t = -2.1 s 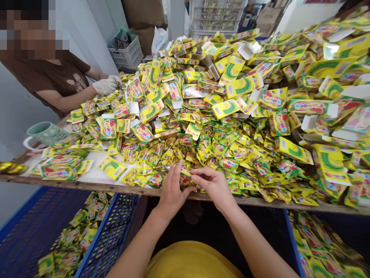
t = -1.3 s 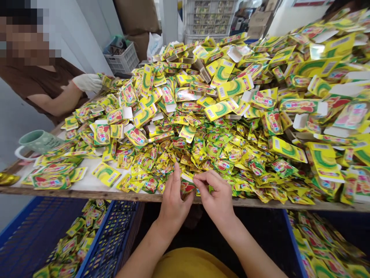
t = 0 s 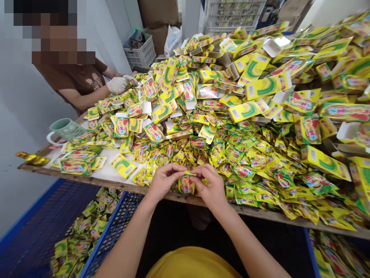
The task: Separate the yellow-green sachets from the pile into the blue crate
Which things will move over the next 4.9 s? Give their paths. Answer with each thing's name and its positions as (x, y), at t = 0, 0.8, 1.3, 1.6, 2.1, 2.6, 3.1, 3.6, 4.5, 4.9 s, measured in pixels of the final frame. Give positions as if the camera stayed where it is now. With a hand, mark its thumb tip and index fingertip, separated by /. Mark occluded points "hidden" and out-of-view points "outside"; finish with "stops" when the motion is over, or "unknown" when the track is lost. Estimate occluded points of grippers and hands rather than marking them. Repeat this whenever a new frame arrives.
yellow-green carton: hidden hidden hidden hidden hidden hidden hidden hidden (179, 135) (173, 148)
bunch of yellow-green sachets: hidden hidden hidden hidden hidden hidden hidden (224, 152) (205, 169) (225, 165)
left hand: (184, 172)/(185, 171) (183, 182)/(188, 169) (185, 183)/(189, 175) (184, 184)/(188, 173) (184, 186)/(189, 179) (188, 189)/(189, 179) (172, 187)/(171, 177) (113, 183)/(113, 183) (178, 149)/(183, 142) (180, 151)/(179, 142)
right hand: (193, 175)/(191, 175) (193, 183)/(195, 177) (198, 179)/(199, 189) (196, 179)/(194, 182) (194, 178)/(192, 178) (192, 189)/(190, 183) (201, 181)/(199, 176) (216, 156)/(219, 153) (205, 171)/(207, 172) (223, 168)/(223, 166)

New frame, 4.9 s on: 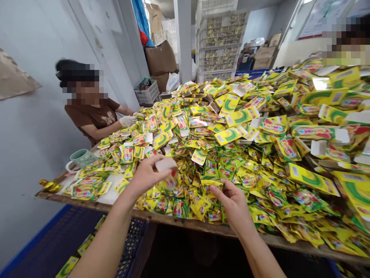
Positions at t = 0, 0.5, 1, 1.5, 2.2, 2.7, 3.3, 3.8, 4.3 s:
yellow-green carton: (168, 170) (185, 200) (181, 206) (181, 204) (183, 205) (183, 205) hidden hidden hidden
bunch of yellow-green sachets: (211, 183) (190, 192) (182, 198) hidden hidden hidden hidden hidden hidden
bunch of yellow-green sachets: hidden hidden hidden hidden hidden hidden (249, 181) (266, 179) (236, 185)
left hand: (173, 172)/(173, 165) (191, 203)/(188, 191) (187, 207)/(188, 198) (185, 203)/(185, 196) (179, 198)/(181, 193) (180, 197)/(181, 194) unknown
right hand: (209, 186)/(210, 185) (192, 194)/(193, 198) (185, 198)/(184, 198) (183, 200)/(178, 196) (185, 195)/(182, 194) (184, 198)/(184, 195) (245, 181)/(253, 180) (251, 179)/(258, 182) (229, 185)/(232, 183)

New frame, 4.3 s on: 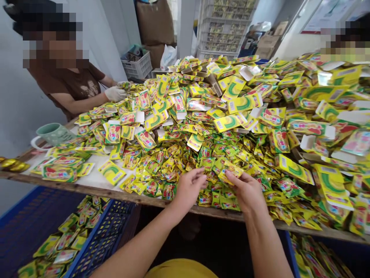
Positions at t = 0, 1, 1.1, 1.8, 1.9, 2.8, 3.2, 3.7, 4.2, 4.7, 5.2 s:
yellow-green carton: (195, 142) (195, 142) (195, 145) (182, 142) (184, 169) (181, 181) (176, 185) (178, 182) stops
bunch of yellow-green sachets: (231, 173) (233, 177) (236, 177) (243, 172) (238, 166) (184, 174) (175, 179) (179, 174) (178, 172) hidden hidden
left hand: (207, 176)/(207, 172) (189, 149)/(200, 141) (189, 142)/(198, 138) (181, 142)/(185, 143) (180, 159)/(183, 162) (186, 184)/(185, 181) (183, 184)/(185, 179) (183, 183)/(184, 178) (185, 182)/(183, 180) (183, 182)/(184, 174) unknown
right hand: (225, 172)/(226, 170) (225, 176)/(227, 176) (228, 176)/(231, 175) (233, 172)/(234, 169) (223, 170)/(225, 166) (189, 177)/(186, 179) (183, 183)/(177, 183) (185, 173)/(184, 177) (184, 175)/(180, 175) (181, 171)/(178, 173) (184, 176)/(187, 173)

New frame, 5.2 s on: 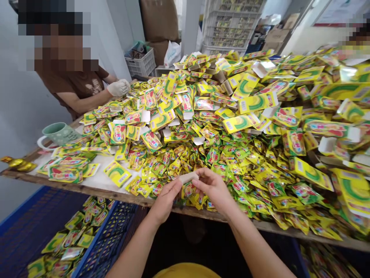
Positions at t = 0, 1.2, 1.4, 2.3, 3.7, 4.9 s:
yellow-green carton: (188, 184) (175, 186) (175, 188) hidden hidden hidden
yellow-green carton: hidden hidden hidden hidden (197, 130) (186, 190)
bunch of yellow-green sachets: hidden hidden hidden (218, 172) (224, 197) hidden
right hand: (194, 180)/(196, 177) (176, 174)/(176, 173) (179, 179)/(179, 177) (220, 174)/(217, 176) (221, 197)/(221, 193) (194, 186)/(188, 187)

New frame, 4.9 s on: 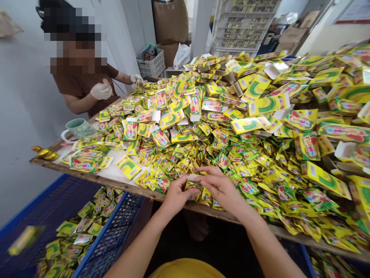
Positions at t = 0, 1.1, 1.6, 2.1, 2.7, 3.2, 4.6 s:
bunch of yellow-green sachets: hidden hidden hidden hidden (258, 157) (235, 178) (211, 180)
left hand: (200, 190)/(199, 181) (192, 185)/(194, 182) unknown
right hand: (201, 182)/(195, 183) (197, 187)/(193, 182) (241, 188)/(228, 175) (236, 188)/(227, 180) (257, 156)/(264, 159) (237, 173)/(239, 173) (215, 181)/(207, 177)

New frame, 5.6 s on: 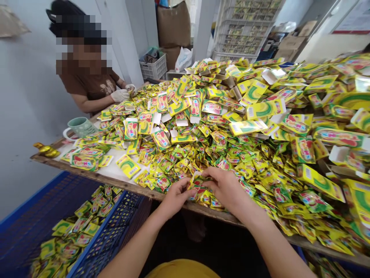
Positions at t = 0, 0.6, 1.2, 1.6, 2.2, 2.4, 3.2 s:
bunch of yellow-green sachets: (198, 181) (195, 185) (194, 188) (194, 183) hidden hidden hidden
left hand: (198, 190)/(198, 186) (197, 191)/(198, 185) (200, 197)/(201, 184) (200, 195)/(200, 183) (200, 196)/(201, 183) (199, 196)/(201, 186) (190, 189)/(192, 179)
right hand: (205, 180)/(198, 177) (201, 179)/(194, 179) (193, 195)/(196, 194) (202, 190)/(201, 183) (199, 184)/(196, 186) (190, 197)/(188, 193) (196, 189)/(200, 182)

